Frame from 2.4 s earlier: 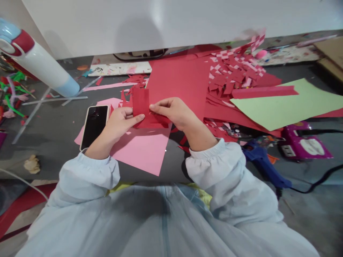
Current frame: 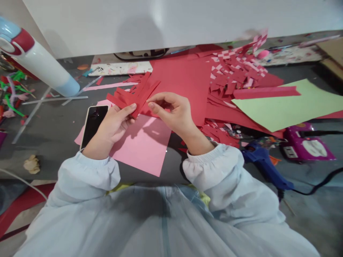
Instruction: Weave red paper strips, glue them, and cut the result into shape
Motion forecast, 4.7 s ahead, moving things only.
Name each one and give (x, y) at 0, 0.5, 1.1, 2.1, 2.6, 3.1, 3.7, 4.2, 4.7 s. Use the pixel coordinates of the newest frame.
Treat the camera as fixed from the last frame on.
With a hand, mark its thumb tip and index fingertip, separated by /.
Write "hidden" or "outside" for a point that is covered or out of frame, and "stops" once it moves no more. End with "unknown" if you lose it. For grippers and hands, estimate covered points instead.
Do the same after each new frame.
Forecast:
red woven paper strips: (135, 102) (136, 101) (136, 102) (137, 103) (136, 102) (136, 103) (136, 103) (145, 125) (146, 122)
left hand: (139, 103)/(134, 110) (139, 104)/(136, 109) (139, 105)/(137, 109) (143, 111)/(138, 110) (145, 110)/(138, 111) (144, 110)/(137, 111) (144, 110)/(137, 112) (152, 137)/(145, 133) (153, 126)/(143, 133)
right hand: (147, 103)/(147, 105) (146, 104)/(148, 106) (147, 105)/(148, 106) (145, 106)/(150, 108) (147, 107)/(150, 109) (146, 108)/(149, 109) (149, 103)/(153, 107) (148, 108)/(154, 117) (147, 117)/(154, 120)

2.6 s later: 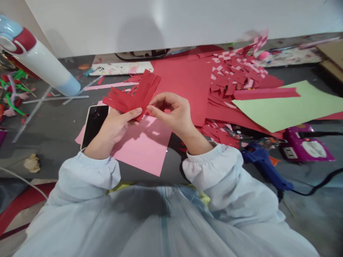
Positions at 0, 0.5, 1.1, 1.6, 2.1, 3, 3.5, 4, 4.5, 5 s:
red woven paper strips: (137, 102) (137, 103) (137, 103) (146, 125) (146, 121) (147, 123) (149, 108) (144, 105) stops
left hand: (146, 110)/(138, 111) (145, 110)/(138, 111) (145, 110)/(138, 111) (152, 136)/(145, 133) (154, 126)/(143, 132) (152, 128)/(143, 133) (153, 119)/(148, 124) unknown
right hand: (147, 107)/(150, 108) (147, 107)/(150, 109) (150, 102)/(154, 106) (149, 108)/(155, 117) (148, 117)/(155, 119) (145, 119)/(154, 122) (149, 102)/(154, 104) (148, 105)/(154, 110) stops

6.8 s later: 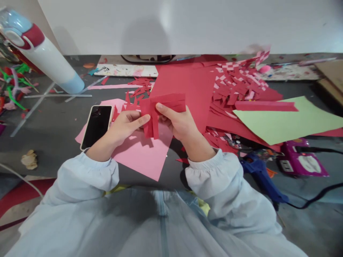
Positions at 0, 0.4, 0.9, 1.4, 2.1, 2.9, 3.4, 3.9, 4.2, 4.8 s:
red woven paper strips: (152, 109) (151, 106) (151, 112) (149, 106) (148, 106) (149, 107) (146, 117) stops
left hand: (153, 117)/(148, 125) (146, 110)/(144, 119) (141, 115)/(147, 109) (144, 107)/(141, 117) (148, 110)/(146, 119) (150, 115)/(146, 124) (143, 106)/(139, 111) (143, 108)/(140, 113) stops
right hand: (156, 104)/(162, 114) (159, 100)/(164, 112) (154, 106)/(155, 120) (155, 105)/(157, 118) (151, 107)/(155, 120) (155, 104)/(162, 118) (148, 115)/(154, 118) (149, 114)/(163, 117) (148, 116)/(162, 118) (150, 113)/(163, 117)

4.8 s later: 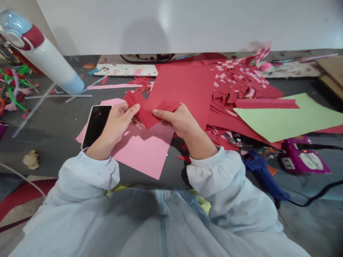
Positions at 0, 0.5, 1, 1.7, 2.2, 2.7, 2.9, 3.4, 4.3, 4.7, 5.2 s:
red woven paper strips: (148, 115) (150, 113) (150, 122) (152, 123) (153, 125) (153, 126) (154, 124) (154, 124) (145, 115) (148, 116) (151, 119)
left hand: (144, 105)/(141, 114) (150, 119)/(145, 123) (144, 123)/(145, 126) (147, 126)/(141, 131) (155, 126)/(139, 132) (156, 124)/(139, 132) (153, 122)/(138, 132) (154, 124)/(141, 131) (137, 114)/(145, 105) (136, 113)/(145, 106) (146, 119)/(151, 109)
right hand: (150, 112)/(163, 116) (154, 104)/(167, 112) (161, 99)/(160, 115) (151, 114)/(156, 117) (150, 115)/(155, 118) (151, 113)/(156, 116) (154, 111)/(157, 115) (154, 111)/(157, 114) (165, 90)/(159, 121) (160, 96)/(157, 123) (154, 107)/(158, 116)

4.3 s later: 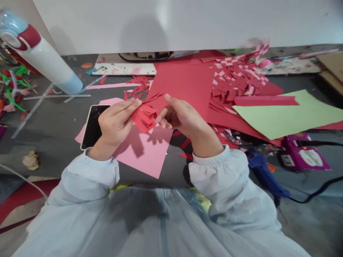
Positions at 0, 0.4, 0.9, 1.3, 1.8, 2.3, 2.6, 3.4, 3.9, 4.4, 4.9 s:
red woven paper strips: (144, 114) (146, 115) (150, 118) (151, 112) (149, 114) (148, 115) (148, 113) (151, 114) (153, 130) stops
left hand: (135, 113)/(143, 104) (134, 113)/(144, 105) (145, 118)/(150, 108) (132, 98)/(138, 98) (146, 113)/(143, 110) (147, 113)/(143, 110) (149, 112)/(144, 110) (144, 109)/(146, 116) (138, 119)/(136, 132) (144, 131)/(145, 134) (146, 135)/(145, 135)
right hand: (163, 89)/(158, 120) (158, 94)/(155, 122) (152, 105)/(157, 115) (154, 101)/(159, 113) (154, 98)/(161, 111) (159, 93)/(165, 108) (151, 106)/(157, 114) (151, 107)/(159, 114) (150, 127)/(166, 128) (162, 120)/(167, 125) (159, 131)/(162, 132)

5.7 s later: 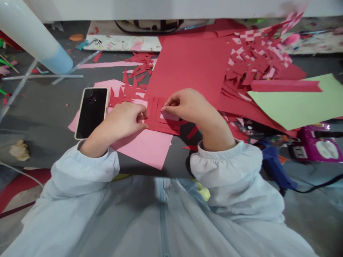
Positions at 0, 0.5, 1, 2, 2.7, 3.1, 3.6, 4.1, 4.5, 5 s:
left hand: (144, 124)/(143, 124) (144, 124)/(143, 124) (144, 124)/(144, 121) (145, 122)/(145, 125) (145, 122)/(144, 124) (145, 122)/(144, 124) (145, 122)/(145, 124) (151, 126)/(157, 130) (156, 127)/(157, 132) (156, 126)/(158, 127)
right hand: (166, 111)/(165, 115) (159, 122)/(166, 123) (162, 121)/(165, 123) (160, 119)/(165, 121) (162, 121)/(164, 124) (167, 115)/(170, 120) (173, 122)/(172, 123) (175, 122)/(173, 125) (171, 123)/(170, 124) (173, 104)/(172, 107)

